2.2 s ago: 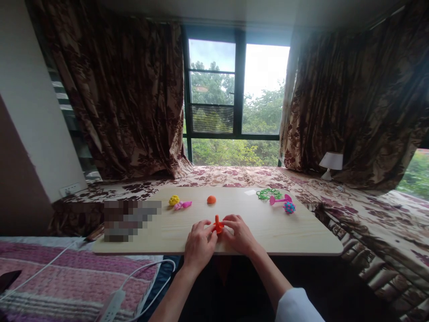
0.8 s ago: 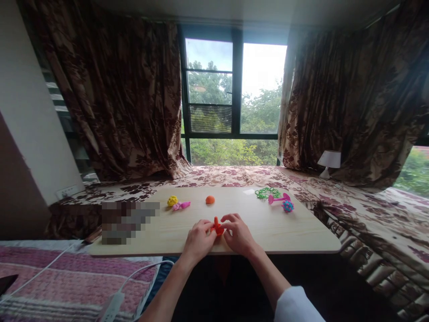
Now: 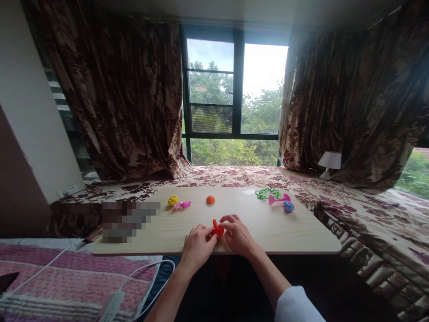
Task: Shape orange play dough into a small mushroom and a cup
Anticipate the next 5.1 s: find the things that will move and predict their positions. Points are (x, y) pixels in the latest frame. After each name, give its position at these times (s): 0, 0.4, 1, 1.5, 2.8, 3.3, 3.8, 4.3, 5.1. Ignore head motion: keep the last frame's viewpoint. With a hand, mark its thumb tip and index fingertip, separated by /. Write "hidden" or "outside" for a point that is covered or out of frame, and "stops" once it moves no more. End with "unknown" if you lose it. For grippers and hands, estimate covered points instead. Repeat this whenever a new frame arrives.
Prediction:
right hand: (230, 234)/(216, 229) (231, 232)/(218, 232) (231, 232)/(219, 233) (231, 232)/(219, 233) (231, 232)/(218, 231) (219, 231)/(217, 233) (223, 228)/(217, 230) (233, 230)/(220, 232) (233, 231)/(221, 234)

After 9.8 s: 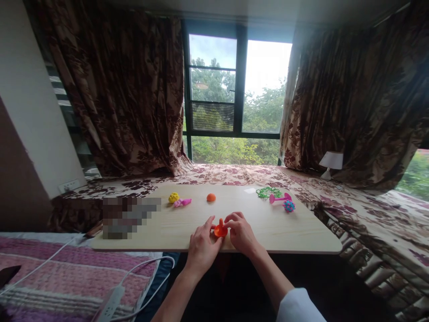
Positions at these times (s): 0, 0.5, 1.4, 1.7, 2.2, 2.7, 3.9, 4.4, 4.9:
left hand: (220, 235)/(217, 216) (220, 235)/(216, 217) (223, 235)/(222, 226) (224, 233)/(222, 227) (224, 234)/(224, 227) (223, 235)/(224, 231) (224, 234)/(224, 226) (223, 225)/(225, 224) (224, 226)/(225, 225)
right hand: (236, 230)/(222, 231) (235, 231)/(221, 230) (237, 228)/(223, 231) (236, 229)/(223, 229) (226, 224)/(221, 224) (222, 224)/(220, 227) (227, 218)/(221, 217) (227, 218)/(222, 217) (225, 222)/(222, 220)

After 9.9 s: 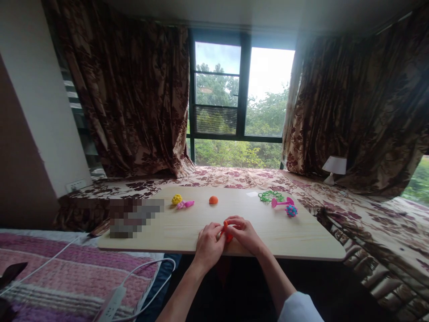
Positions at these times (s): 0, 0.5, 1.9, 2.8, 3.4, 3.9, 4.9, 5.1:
orange play dough mushroom: (228, 234) (228, 234) (227, 235) (227, 235) (225, 234) (227, 242) (230, 254) (228, 255)
left hand: (226, 231)/(229, 231) (226, 232)/(230, 231) (217, 230)/(223, 225) (220, 234)/(225, 226) (218, 235)/(220, 226) (217, 241)/(222, 230) (218, 245)/(231, 238) (219, 244)/(231, 240)
right hand: (228, 227)/(224, 226) (227, 228)/(223, 226) (236, 220)/(229, 222) (240, 230)/(233, 233) (231, 230)/(231, 234) (231, 233)/(224, 233) (233, 240)/(229, 241) (235, 243)/(228, 234)

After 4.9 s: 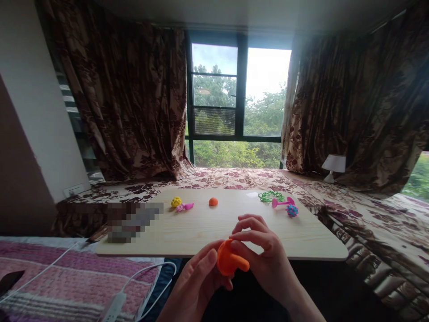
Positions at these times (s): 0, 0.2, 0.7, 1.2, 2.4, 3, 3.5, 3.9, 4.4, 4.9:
left hand: (218, 249)/(231, 242) (218, 249)/(232, 244) (227, 256)/(240, 253) (231, 259)/(241, 261) (231, 259)/(242, 254) (236, 264)/(245, 251) (235, 264)/(238, 242) (237, 264)/(243, 249) (233, 261)/(245, 265) (233, 260)/(240, 245)
right hand: (233, 244)/(228, 246) (235, 247)/(228, 238) (236, 243)/(227, 245) (238, 242)/(228, 245) (239, 243)/(231, 248) (239, 244)/(230, 249) (243, 242)/(238, 247) (242, 247)/(239, 246) (241, 249)/(234, 245) (242, 247)/(236, 241)

